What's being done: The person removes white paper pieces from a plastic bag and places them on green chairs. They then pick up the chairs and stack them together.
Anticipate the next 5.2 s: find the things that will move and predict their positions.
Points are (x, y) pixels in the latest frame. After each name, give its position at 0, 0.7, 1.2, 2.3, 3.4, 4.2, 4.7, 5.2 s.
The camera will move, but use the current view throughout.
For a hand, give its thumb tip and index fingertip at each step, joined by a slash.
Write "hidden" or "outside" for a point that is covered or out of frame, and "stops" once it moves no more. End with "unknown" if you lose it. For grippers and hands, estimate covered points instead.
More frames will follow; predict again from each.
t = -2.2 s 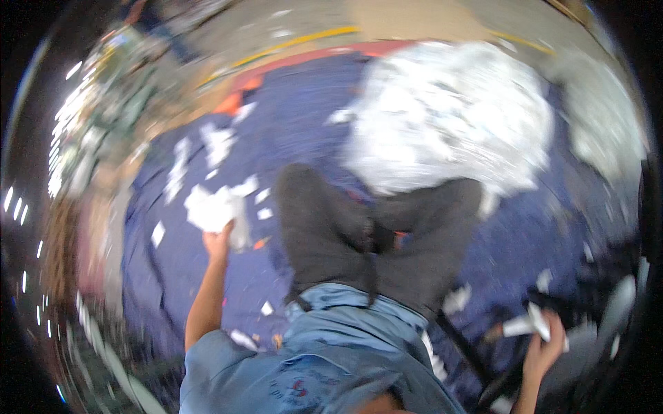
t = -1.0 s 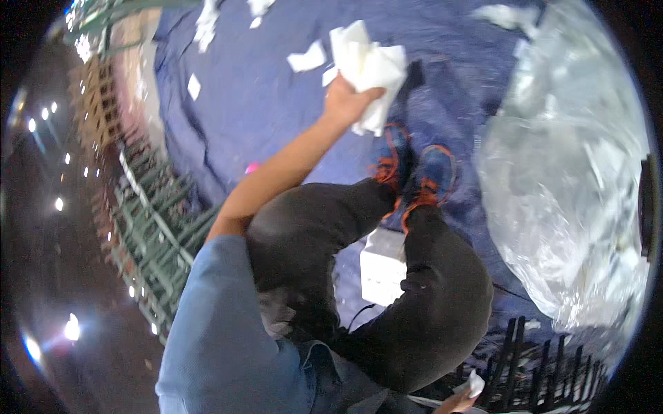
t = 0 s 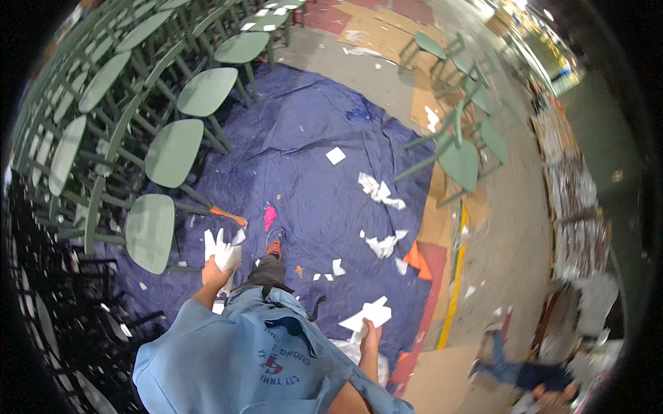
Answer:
small bunch of white foam pieces: (369, 316) (318, 88) (291, 35) (238, 42) (234, 37) stops
stack of white foam pieces: (223, 250) (292, 82) (256, 50) (219, 96) (217, 87) (207, 77) (214, 80) (216, 92)
long triangular white foam pieces: hidden hidden hidden hidden hidden (230, 112) (230, 84) (209, 101)
left hand: (234, 271)/(218, 255) (303, 87)/(292, 86) (271, 45)/(259, 53) (218, 95)/(222, 104) (217, 86)/(215, 100) (227, 76)/(212, 81) (224, 77)/(211, 83) (226, 83)/(215, 97)
right hand: (366, 320)/(371, 313) (309, 106)/(312, 103) (290, 46)/(292, 46) (237, 43)/(239, 42) (233, 60)/(230, 61) (217, 70)/(217, 73) (223, 62)/(229, 64) (235, 61)/(238, 61)

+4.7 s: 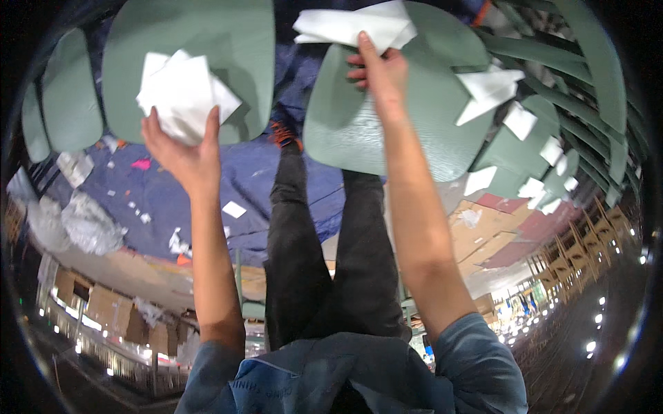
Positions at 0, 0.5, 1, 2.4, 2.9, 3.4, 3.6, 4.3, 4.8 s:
long triangular white foam pieces: (357, 26) outside stops
squarish white foam pieces: hidden hidden hidden (436, 174) (454, 163) stops
left hand: (219, 112)/(154, 107) (219, 108)/(158, 109) (211, 108)/(160, 109) (313, 122)/(301, 107) (208, 2)/outside outside outside outside outside
right hand: (362, 36)/(363, 53) (330, 103)/(340, 105) (336, 31)/(345, 11) (436, 180)/(442, 175) (457, 181)/(492, 179) (313, 24)/(331, 3) outside (285, 27)/(290, 10) (288, 30)/(296, 15)

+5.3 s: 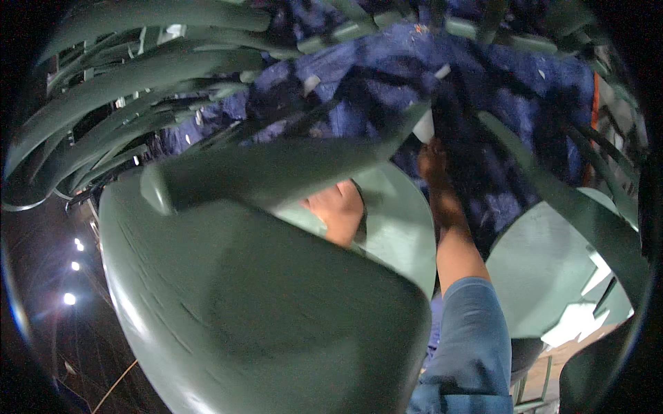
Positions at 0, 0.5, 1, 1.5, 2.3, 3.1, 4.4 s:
long triangular white foam pieces: (424, 126) (436, 129) (489, 203) (509, 257) (515, 236) stops
left hand: (333, 170)/(310, 157) (331, 155)/(293, 154) (327, 151)/(286, 150) (330, 146)/(286, 143) (333, 147)/(289, 142) unknown
right hand: (419, 157)/(423, 143) (425, 163)/(430, 147) (448, 228)/(461, 195) (506, 303)/(526, 278) (429, 308)/(453, 278) (360, 310)/(374, 303) (333, 292)/(341, 287)

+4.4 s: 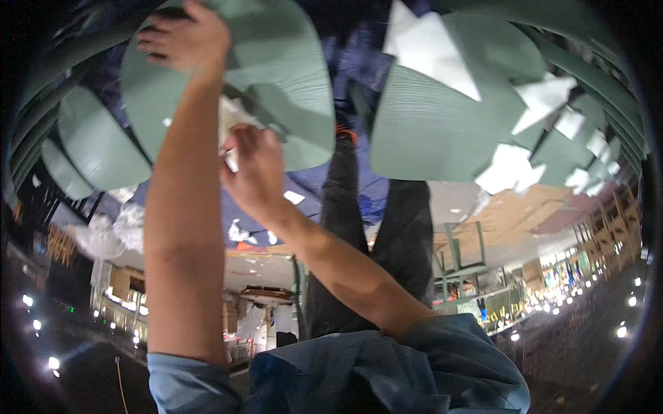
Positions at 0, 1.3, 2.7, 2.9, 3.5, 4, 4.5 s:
long triangular white foam pieces: (428, 50) (428, 50) (428, 50) (428, 50) (428, 50) (428, 33) (429, 40)
pointed white foam pieces: hidden (410, 161) (388, 158) (387, 160) (386, 166) stops
left hand: (193, 0)/(146, 19) (191, 0)/(143, 20) outside/(144, 18) outside/(142, 19) (185, 0)/(141, 21) outside/(147, 17) (158, 97)/(155, 85)
right hand: (223, 162)/(229, 150) (430, 188)/(438, 180) (405, 156)/(416, 145) (402, 160)/(414, 148) (420, 119)/(455, 100) (409, 89)/(443, 61) (242, 150)/(251, 125)

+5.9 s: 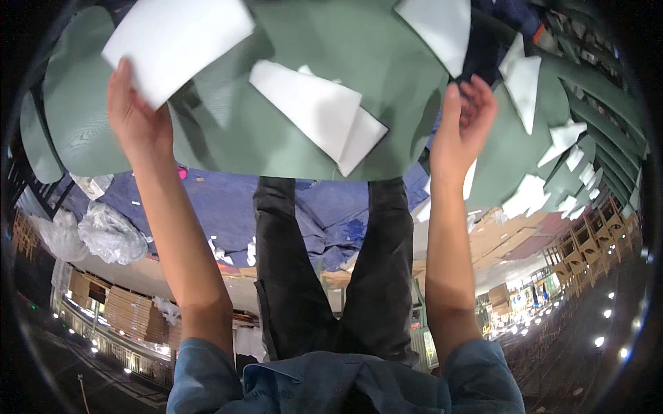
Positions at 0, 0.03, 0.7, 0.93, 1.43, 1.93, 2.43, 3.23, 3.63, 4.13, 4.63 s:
rectangular white foam piece: (178, 41) (179, 36) (173, 14) stops
wide tapered white foam piece: (309, 106) (309, 106) (306, 102) (294, 82) (455, 110) (401, 161) (398, 158) (398, 158) (398, 158) (398, 158) hidden
small triangular white foam piece: (363, 138) (363, 138) (363, 138) (363, 138) (255, 117) (195, 155) (190, 153) stops
left hand: (126, 69)/(136, 58) (127, 59)/(132, 54) (162, 74)/(146, 71) (287, 144)/(266, 138) (265, 136)/(255, 129) (199, 170)/(200, 169) (217, 230)/(195, 206) (315, 271)/(312, 245) (289, 265)/(285, 256) (182, 278)/(178, 267) (147, 274)/(146, 266)
right hand: (451, 81)/(472, 76) (444, 90)/(466, 83) (346, 110)/(363, 94) (343, 100)/(360, 90) (464, 158)/(471, 154) (401, 195)/(409, 192) (358, 231)/(371, 207) (370, 287)/(393, 232) (306, 266)/(305, 237) (162, 272)/(162, 256) (126, 266)/(127, 259)

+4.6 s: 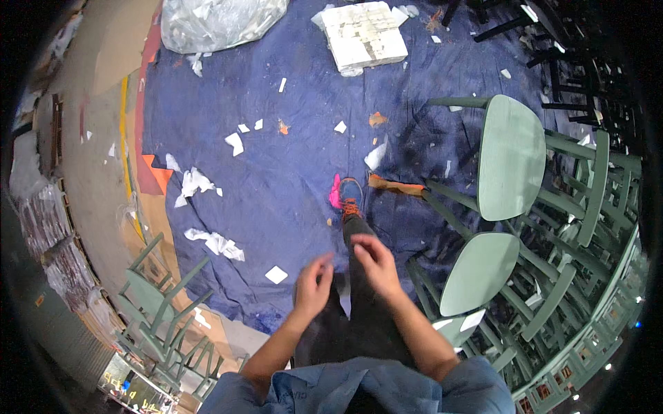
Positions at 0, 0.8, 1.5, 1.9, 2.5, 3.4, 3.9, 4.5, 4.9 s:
large clear plastic bag of white scraps: (222, 21) (222, 21) (222, 21) (203, 10) (190, 15) outside outside outside outside
smooth white foam wedge: hidden hidden hidden hidden hidden outside outside outside (188, 22)
left hand: (331, 271)/(330, 258) (197, 54)/(203, 53) (198, 1)/(201, 5) (152, 28)/(149, 32) (150, 34)/(152, 39) (203, 1)/(205, 3) (194, 19)/(193, 23) outside (186, 21)/(188, 26)
right hand: (358, 250)/(355, 240) outside outside (172, 9)/(171, 8) (194, 26)/(189, 29) outside outside outside outside/(208, 12)

